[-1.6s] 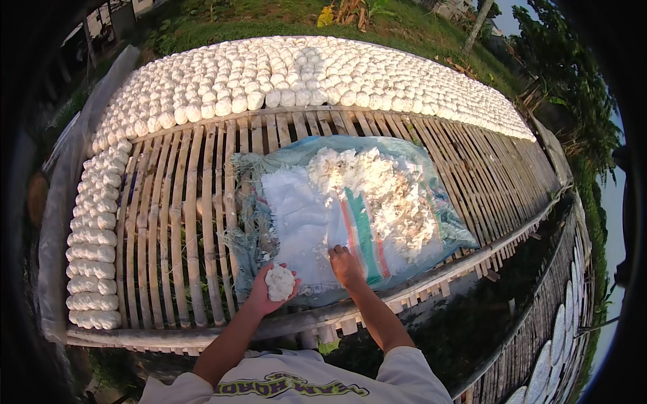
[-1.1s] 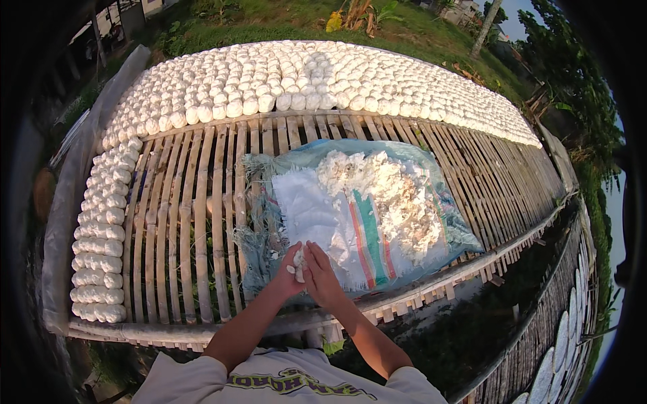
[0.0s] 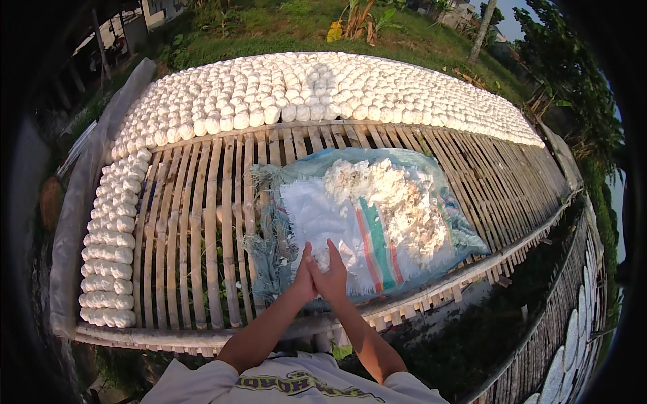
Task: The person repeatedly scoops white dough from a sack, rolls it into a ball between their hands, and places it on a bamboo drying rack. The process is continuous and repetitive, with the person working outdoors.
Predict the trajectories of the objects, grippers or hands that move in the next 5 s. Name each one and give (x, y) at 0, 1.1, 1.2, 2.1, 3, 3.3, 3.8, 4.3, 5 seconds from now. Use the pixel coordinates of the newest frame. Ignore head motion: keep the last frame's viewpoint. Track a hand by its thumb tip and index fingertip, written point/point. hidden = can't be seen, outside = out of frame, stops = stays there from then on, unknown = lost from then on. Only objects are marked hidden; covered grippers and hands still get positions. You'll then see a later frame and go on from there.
white dough ball: hidden (315, 285) (312, 281) (306, 294) (296, 305) (282, 308) (243, 304) (154, 316) (138, 319)
left hand: (300, 241)/(328, 250) (299, 251)/(326, 265) (293, 253)/(322, 262) (295, 261)/(321, 275) (296, 278)/(317, 278) (284, 286)/(298, 280) (222, 293)/(242, 276) (147, 345)/(145, 342) (161, 374)/(158, 372)
right hand: (317, 255)/(328, 241) (303, 278)/(309, 261) (300, 276)/(306, 260) (297, 295)/(300, 279) (287, 301)/(293, 288) (278, 309)/(286, 284) (241, 308)/(260, 281) (160, 317)/(162, 295) (139, 312)/(146, 295)

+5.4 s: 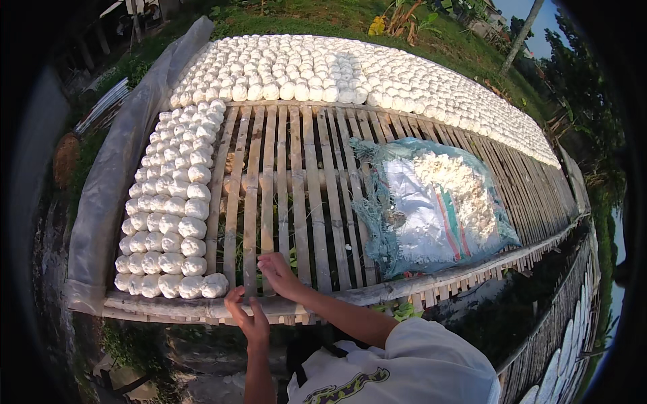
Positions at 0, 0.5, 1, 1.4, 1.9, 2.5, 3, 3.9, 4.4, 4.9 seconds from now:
white dough ball: hidden hidden hidden hidden hidden hidden (424, 200) (441, 220) (442, 228) (442, 233)
left hand: (253, 301)/(244, 292) (376, 278)/(375, 269) (403, 283)/(400, 275) (398, 286)/(396, 280) (400, 282)/(398, 276) (403, 280)/(402, 275) (403, 280)/(401, 275) (434, 198)/(446, 206) (435, 210)/(438, 214) (439, 209)/(446, 219)
right hand: (263, 266)/(264, 258) (431, 234)/(428, 233) (436, 163)/(437, 158) (423, 174)/(424, 175) (429, 176)/(436, 169) (430, 187)/(439, 180) (418, 207)/(425, 192) (448, 220)/(455, 203) (449, 219)/(451, 210) (449, 220)/(449, 211)

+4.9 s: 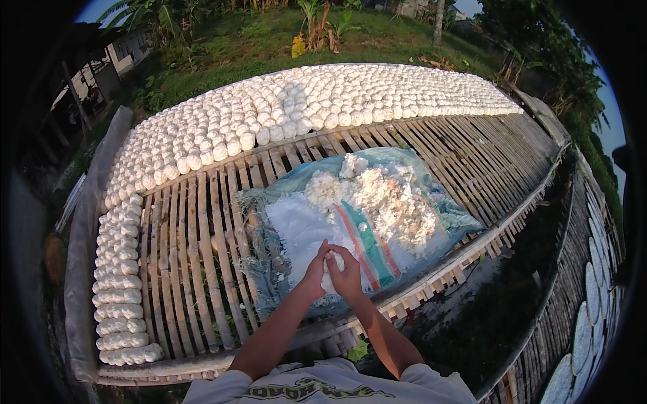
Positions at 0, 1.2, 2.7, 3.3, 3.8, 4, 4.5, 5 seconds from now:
white dough ball: (332, 271) (324, 269) (306, 301) (314, 290) (306, 293) stops
left hand: (324, 243)/(339, 249) (314, 250)/(334, 254) (300, 280)/(318, 277) (291, 274)/(315, 270) (291, 275)/(317, 275) (292, 271)/(318, 276) (292, 273)/(317, 275) (291, 280)/(315, 277)
right hand: (330, 255)/(331, 243) (312, 274)/(322, 248) (299, 307)/(295, 285) (299, 296)/(305, 274) (295, 302)/(306, 274) (299, 304)/(308, 272) (299, 297)/(309, 273) (295, 300)/(308, 278)

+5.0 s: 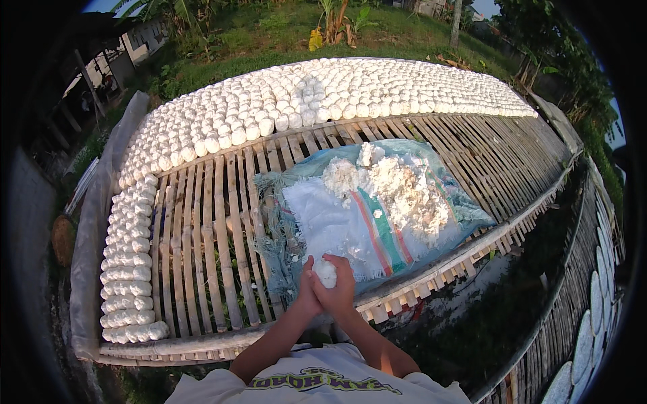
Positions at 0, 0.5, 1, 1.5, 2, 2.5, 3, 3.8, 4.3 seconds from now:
white dough ball: (325, 273) (310, 287) (289, 298) (243, 296) (181, 298) (157, 315) stops
left hand: (307, 258)/(331, 257) (307, 267)/(331, 264) (283, 279)/(301, 273) (233, 297)/(241, 285) (214, 326)/(211, 328) (218, 328)/(216, 332) (214, 332)/(212, 335) (247, 315)/(245, 322) (258, 328)/(259, 329)
right hand: (310, 277)/(324, 256) (302, 291)/(312, 266) (279, 307)/(285, 281) (241, 307)/(254, 277) (181, 294)/(185, 281) (167, 318)/(156, 301) (166, 303)/(164, 294) (340, 179)/(347, 172) (330, 193)/(334, 190)

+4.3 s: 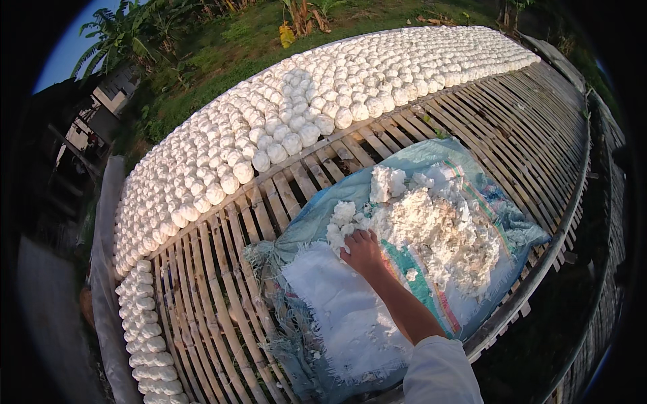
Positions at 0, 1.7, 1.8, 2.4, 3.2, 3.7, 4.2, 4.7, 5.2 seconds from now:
white dough ball: hidden hidden hidden (352, 348) (343, 360) (361, 350) (360, 359) (357, 371) (357, 384)
left hand: outside (298, 402)/outside (299, 401)/outside (343, 330)/(363, 327) (329, 342)/(342, 341) (348, 327)/(365, 320) (335, 341)/(368, 339) (323, 355)/(348, 349) (323, 365)/(359, 360)
right hand: (343, 249)/(349, 242) (409, 262)/(413, 254) (412, 260)/(414, 254) (346, 365)/(359, 340) (409, 270)/(410, 256) (358, 362)/(362, 335) (346, 364)/(350, 354) (347, 376)/(352, 359) (339, 396)/(349, 381)

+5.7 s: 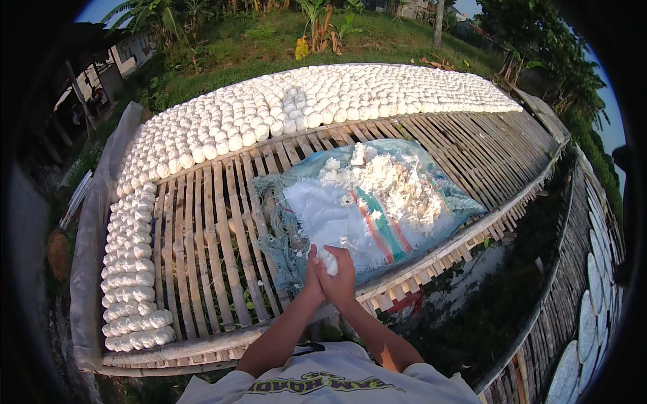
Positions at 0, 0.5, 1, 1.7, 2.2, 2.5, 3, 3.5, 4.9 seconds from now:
white dough ball: (328, 262) (318, 265) (317, 273) (309, 272) (312, 274) (310, 276) (313, 275) (308, 278) (289, 304)
left hand: (308, 245)/(333, 248) (311, 250)/(327, 251) (308, 249)/(328, 255) (302, 249)/(323, 257) (299, 249)/(324, 256) (304, 254)/(327, 259) (299, 243)/(328, 246) (301, 249)/(314, 249) (312, 257)/(334, 259)
right hand: (318, 262)/(327, 245) (310, 265)/(317, 250) (304, 278)/(311, 252) (300, 278)/(306, 256) (307, 266)/(308, 254) (298, 280)/(302, 260) (299, 285)/(311, 254) (293, 290)/(298, 259) (281, 314)/(279, 298)

